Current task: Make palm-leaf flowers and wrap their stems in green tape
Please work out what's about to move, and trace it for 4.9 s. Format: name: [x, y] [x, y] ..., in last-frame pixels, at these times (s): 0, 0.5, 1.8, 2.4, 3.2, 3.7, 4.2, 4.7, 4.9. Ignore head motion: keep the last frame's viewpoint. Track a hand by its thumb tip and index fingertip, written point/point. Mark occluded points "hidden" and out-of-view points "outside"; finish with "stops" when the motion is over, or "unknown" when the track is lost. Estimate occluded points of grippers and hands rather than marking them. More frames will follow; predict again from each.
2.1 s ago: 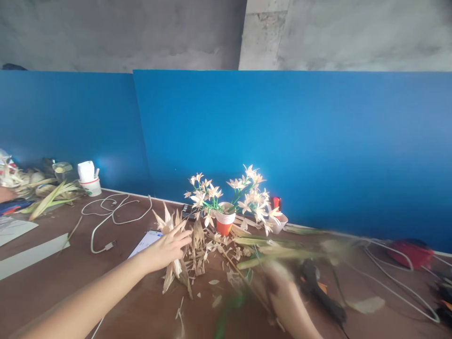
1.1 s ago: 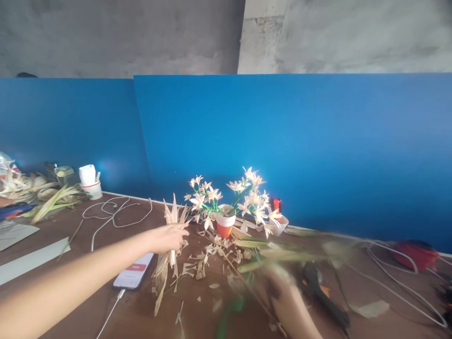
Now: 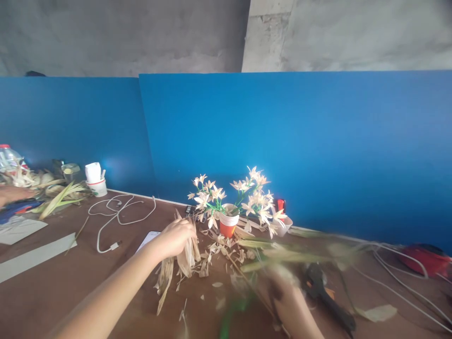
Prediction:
bundle of dried beige leaves: [184, 250] [181, 252] [190, 232] [190, 232] [190, 232] [186, 236] [184, 239] stops
dark-handled scissors: hidden hidden hidden [222, 275] [223, 273] [218, 266] hidden hidden hidden
left hand: [181, 240]/[197, 242] [179, 242]/[191, 251] [214, 268]/[223, 274] [196, 257]/[200, 269] [185, 232]/[190, 235] unknown
right hand: [265, 286]/[261, 280] [257, 306]/[252, 296] [248, 291]/[240, 271] [232, 294]/[220, 281] [229, 296]/[221, 283] [226, 280]/[223, 267] [260, 338]/[244, 303] [267, 331]/[252, 302] [271, 332]/[253, 301]

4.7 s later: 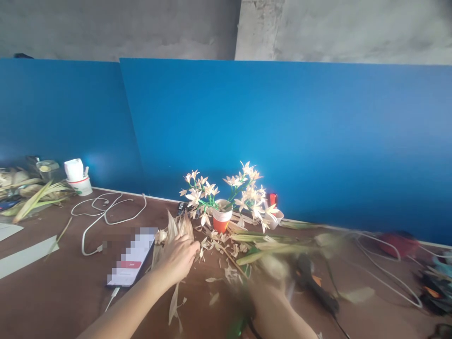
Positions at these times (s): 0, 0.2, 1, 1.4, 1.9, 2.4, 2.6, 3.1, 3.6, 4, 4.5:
left hand: [190, 253]/[197, 259] [199, 250]/[201, 258] [207, 248]/[207, 250] [207, 241]/[217, 240] [210, 242]/[217, 242] [211, 243]/[221, 243] [211, 244]/[220, 242] [191, 234]/[198, 234] [180, 265]/[192, 254] [160, 248]/[178, 247] [155, 270]/[177, 245]
right hand: [260, 320]/[245, 294] [263, 321]/[246, 293] [270, 331]/[252, 305] [250, 277]/[246, 280] [260, 283]/[255, 289] [271, 277]/[259, 269] [273, 276]/[261, 265] [259, 273]/[256, 278] [210, 272]/[209, 278] [182, 277]/[183, 275] [182, 260]/[172, 257]

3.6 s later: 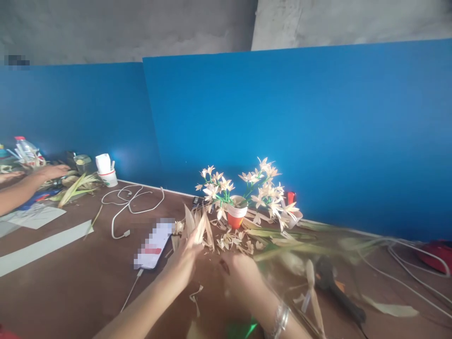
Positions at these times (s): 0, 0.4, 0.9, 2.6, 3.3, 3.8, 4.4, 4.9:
bundle of dried beige leaves: [196, 233] [194, 228] [195, 224] [196, 218] [196, 226] [200, 233] stops
left hand: [196, 256]/[208, 247] [178, 238]/[195, 239] [174, 258]/[193, 237] [171, 239]/[193, 225] [181, 252]/[197, 247] [209, 284]/[212, 285] [231, 255]/[237, 256] [229, 246]/[230, 250]
right hand: [226, 265]/[225, 271] [199, 267]/[199, 265] [198, 251]/[189, 247] unknown

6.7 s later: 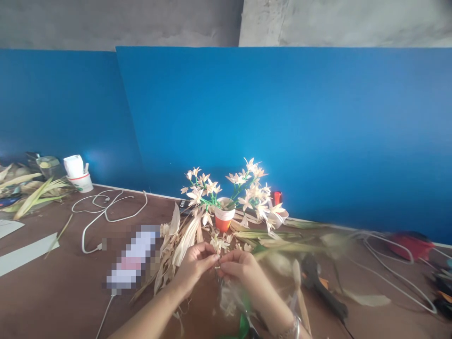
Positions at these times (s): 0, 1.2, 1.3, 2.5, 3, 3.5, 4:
left hand: [221, 256]/[217, 256] [215, 248]/[214, 250] [215, 248]/[214, 250] [215, 249]/[216, 252] [218, 252]/[219, 256] [215, 248]/[216, 253] [215, 249]/[215, 253]

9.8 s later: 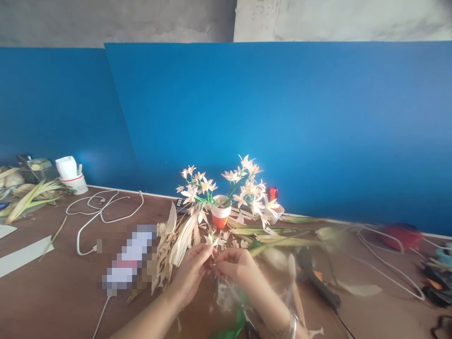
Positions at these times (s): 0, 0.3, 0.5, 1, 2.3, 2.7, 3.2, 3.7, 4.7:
left hand: [212, 247]/[216, 255] [210, 245]/[216, 251] [211, 245]/[217, 251] [213, 249]/[216, 262] [215, 251]/[218, 262] [215, 251]/[218, 247] [216, 253]/[219, 252] [218, 255]/[220, 257] [211, 254]/[217, 255]
right hand: [218, 267]/[217, 266] [218, 267]/[216, 266] [217, 266]/[217, 265] [213, 263]/[214, 264] [212, 258]/[211, 267] [215, 259]/[215, 268] [217, 259]/[217, 267] [220, 261]/[220, 268] [219, 255]/[225, 264]

